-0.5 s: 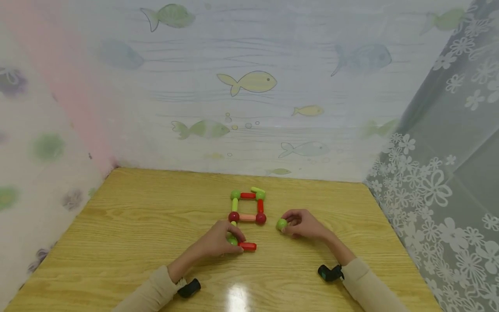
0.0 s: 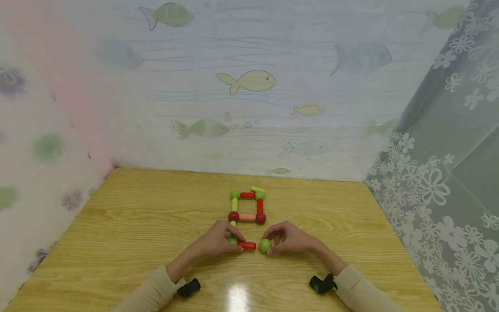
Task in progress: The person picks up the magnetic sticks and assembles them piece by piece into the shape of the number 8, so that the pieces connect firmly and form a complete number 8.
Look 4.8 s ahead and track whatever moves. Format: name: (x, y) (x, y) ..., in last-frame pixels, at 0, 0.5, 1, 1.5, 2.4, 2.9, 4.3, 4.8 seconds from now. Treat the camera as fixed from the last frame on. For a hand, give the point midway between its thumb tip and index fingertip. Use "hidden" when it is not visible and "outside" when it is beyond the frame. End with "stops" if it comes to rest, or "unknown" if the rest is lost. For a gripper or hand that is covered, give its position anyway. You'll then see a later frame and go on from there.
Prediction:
green magnetic ball: (265, 246) (262, 241) (261, 242) (261, 242) (264, 258) stops
yellow-green magnetic stick: (257, 189) (257, 189) (257, 189) (257, 189) (257, 189) (257, 189) (272, 192) (268, 209)
left hand: (242, 247) (243, 237) (243, 237) (243, 237) (243, 237) (251, 250) (249, 250) (251, 283)
right hand: (263, 245) (260, 240) (261, 239) (262, 238) (278, 193) (272, 189) (275, 190) (268, 213)

